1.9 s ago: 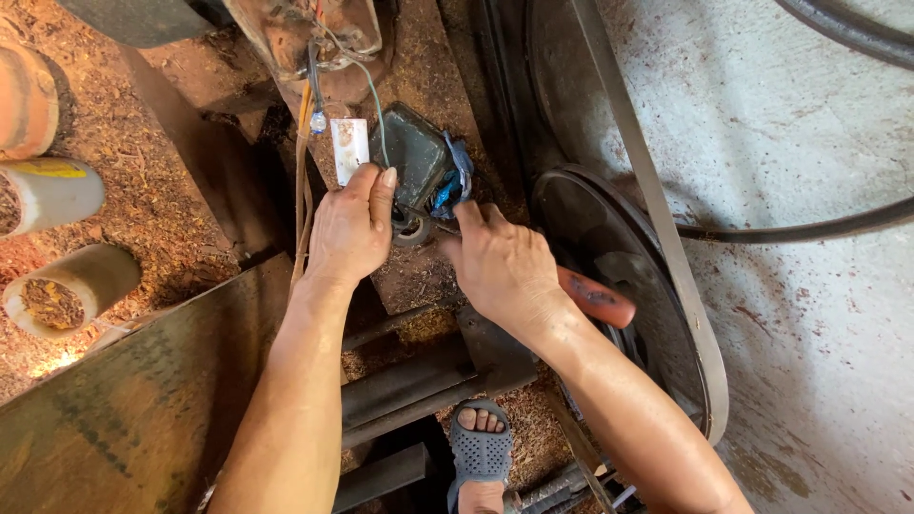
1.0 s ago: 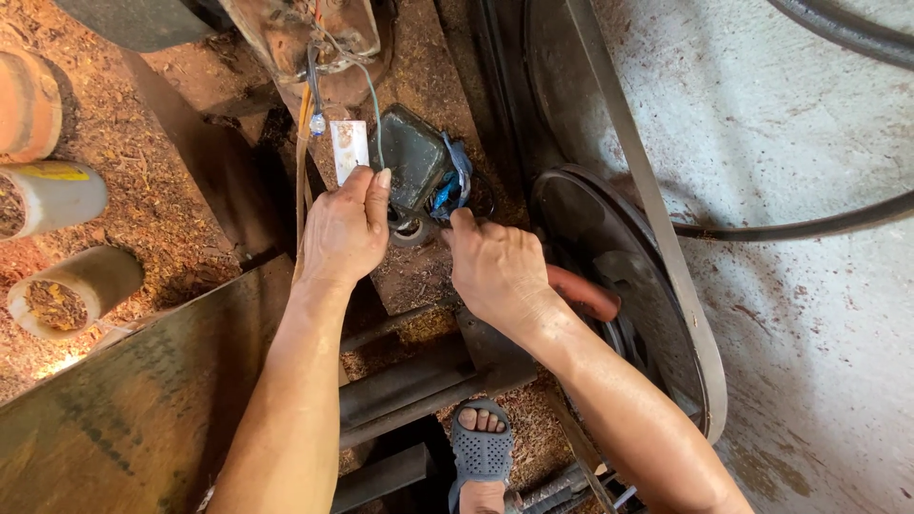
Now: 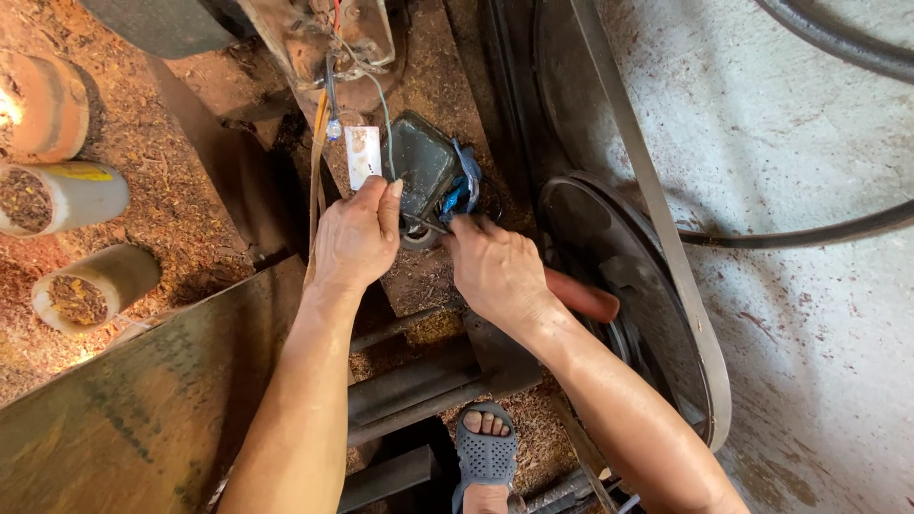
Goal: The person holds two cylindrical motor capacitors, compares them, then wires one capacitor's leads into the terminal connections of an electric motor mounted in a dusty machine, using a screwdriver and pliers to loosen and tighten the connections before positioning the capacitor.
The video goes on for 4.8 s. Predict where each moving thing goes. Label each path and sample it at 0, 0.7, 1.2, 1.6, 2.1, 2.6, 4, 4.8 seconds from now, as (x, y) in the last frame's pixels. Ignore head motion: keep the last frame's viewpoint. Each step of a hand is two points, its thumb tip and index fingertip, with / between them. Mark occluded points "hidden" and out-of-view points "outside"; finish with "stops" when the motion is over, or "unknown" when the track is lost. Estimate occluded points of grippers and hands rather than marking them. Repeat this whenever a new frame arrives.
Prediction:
grey cylindrical capacitor: hidden (372, 261) (405, 263) (267, 255) (361, 263) (419, 216) (406, 227) (409, 228)
long screwdriver with red handle: (551, 283) (509, 434) (565, 435) (498, 377) (503, 414) (537, 393) (494, 358) (511, 344)
green motor wire: (386, 117) (392, 106) (392, 106) (395, 105) (398, 103) (402, 102) (404, 132) (407, 129)
left hand: (395, 182)/(384, 200) (400, 188)/(374, 200) (440, 271)/(420, 231) (307, 249)/(262, 223) (394, 279)/(368, 238) (440, 238)/(425, 186) (415, 239)/(417, 203) (407, 247)/(423, 207)
right hand: (456, 241)/(467, 236) (498, 347)/(488, 367) outside/(578, 431) (532, 453)/(534, 410) (523, 478)/(526, 430) (553, 454)/(566, 412) (495, 407)/(517, 378) (526, 384)/(527, 358)

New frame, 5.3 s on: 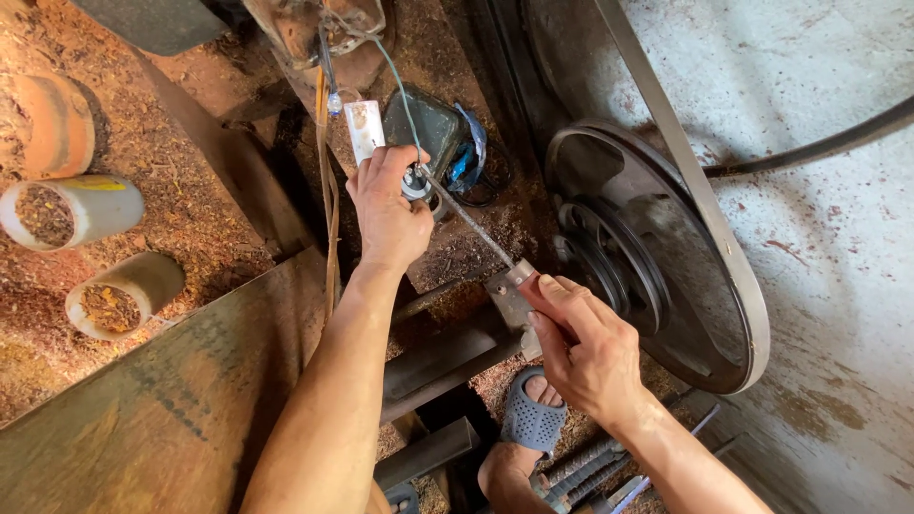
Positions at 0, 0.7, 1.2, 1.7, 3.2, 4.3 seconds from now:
right hand: (536, 313)/(547, 279) (525, 316)/(537, 282) (544, 304)/(543, 280) (546, 281)/(540, 296) (532, 304)/(551, 277) (522, 317)/(531, 274)

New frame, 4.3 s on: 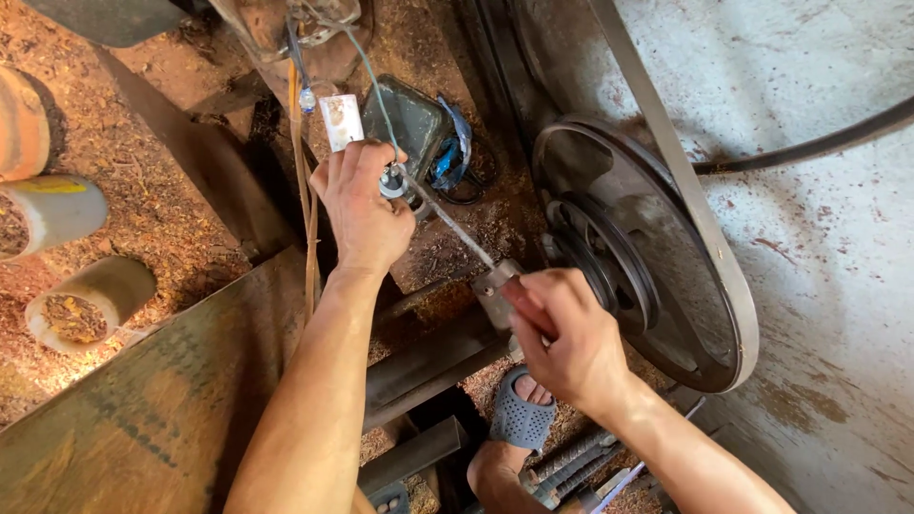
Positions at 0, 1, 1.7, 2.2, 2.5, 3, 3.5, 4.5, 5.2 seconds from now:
grey cylindrical capacitor: (393, 181) (397, 183) (374, 172) (358, 201) (358, 207) (356, 198) stops
long screwdriver with red handle: (503, 276) (507, 272) (498, 266) (489, 230) (461, 205) (467, 202) (436, 166) (479, 192) (430, 156)
green motor wire: (376, 89) (379, 88) (357, 71) (321, 68) stops
dark grey motor wire: hidden hidden hidden hidden hidden hidden hidden (301, 54) (321, 52)
left hand: (392, 202)/(399, 160) (388, 204)/(400, 161) (383, 195)/(382, 153) (371, 211)/(351, 181) (388, 210)/(349, 184) (290, 83)/(274, 84) (340, 146)/(352, 162) (328, 75)/(314, 93) (344, 82)/(349, 102)
right hand: (517, 318)/(526, 274) (520, 307)/(520, 273) (519, 298)/(526, 258) (485, 269)/(510, 215) (453, 239)/(470, 220) (435, 205)/(439, 205) (403, 175)/(395, 165) (461, 213)/(469, 204) (418, 177)/(438, 152)

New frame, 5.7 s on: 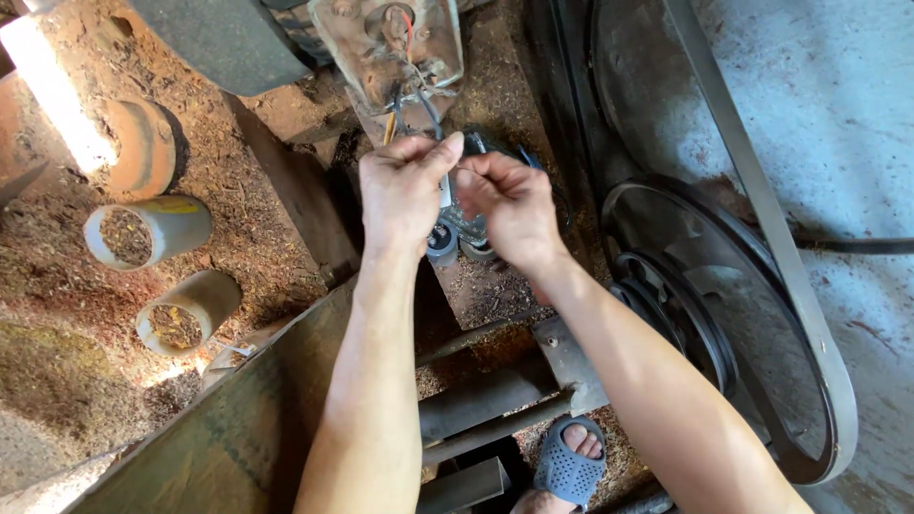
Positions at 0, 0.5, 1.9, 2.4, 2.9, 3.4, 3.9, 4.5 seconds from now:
left hand: (457, 140)/(454, 157) (459, 134)/(453, 152) (459, 135)/(458, 148) (451, 131)/(461, 142) (450, 130)/(450, 143) (448, 128)/(458, 136) (451, 134)/(464, 142) (445, 131)/(448, 144)
right hand: (461, 172)/(453, 181) (489, 178)/(475, 185) (462, 165)/(453, 170) (473, 155)/(471, 166) (474, 173)/(477, 168) (489, 150)/(467, 171) (475, 160)/(473, 163) (461, 163)/(458, 154)

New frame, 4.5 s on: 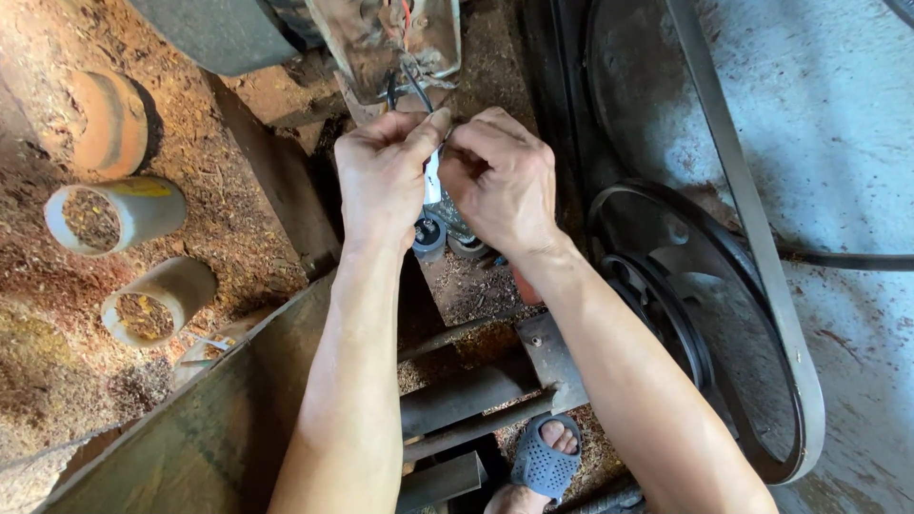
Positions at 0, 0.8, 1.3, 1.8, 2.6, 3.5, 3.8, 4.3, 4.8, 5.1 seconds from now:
grey cylindrical capacitor: (427, 237) (427, 237) (427, 237) (427, 237) (427, 237) (427, 237) (427, 237) (427, 237) (427, 237) (422, 265)
long screwdriver with red handle: (523, 283) (523, 283) (523, 283) (523, 283) (523, 283) (523, 283) (523, 283) (523, 283) (523, 283) (499, 258)
dark grey motor wire: (423, 96) (422, 104) (426, 107) (432, 105) (421, 93) (424, 98) (422, 96) (424, 98) (408, 133) (408, 133)
left hand: (439, 116)/(440, 130) (417, 156)/(423, 152) (423, 163)/(426, 156) (426, 144)/(428, 136) (450, 116)/(449, 132) (447, 114)/(457, 128) (447, 113)/(448, 131) (447, 113)/(436, 140) (384, 253)/(368, 208) (447, 268)/(414, 238)
right hand: (454, 151)/(452, 141) (438, 152)/(431, 163) (447, 161)/(443, 157) (461, 158)/(457, 162) (458, 153)/(456, 157) (470, 143)/(460, 152) (460, 152)/(461, 145) (463, 151)/(462, 138) (477, 193)/(485, 173) (497, 280)/(523, 241)

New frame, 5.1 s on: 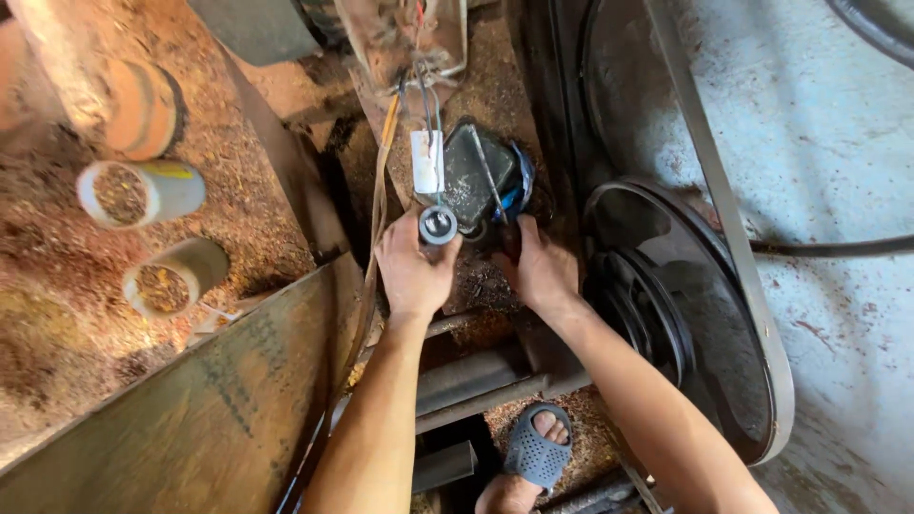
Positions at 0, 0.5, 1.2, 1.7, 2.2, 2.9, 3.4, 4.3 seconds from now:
grey cylindrical capacitor: (436, 228) (451, 229) (466, 197) stops
long screwdriver with red handle: (506, 223) (592, 335) (552, 336) (542, 323) (540, 283) (519, 255) (514, 249) (525, 254)
left hand: (455, 239)/(425, 209) (457, 235)/(446, 205) (473, 213)/(455, 165) (469, 216)/(455, 166) (452, 218)/(455, 170) (449, 219)/(453, 171) (453, 220)/(454, 171) (459, 224)/(462, 174)
right hand: (499, 254)/(524, 219) (564, 335)/(559, 297) (537, 336)/(525, 293) (534, 328)/(520, 288) (514, 284)/(529, 286) (494, 250)/(498, 239) (491, 237)/(493, 230) (482, 233)/(492, 225)

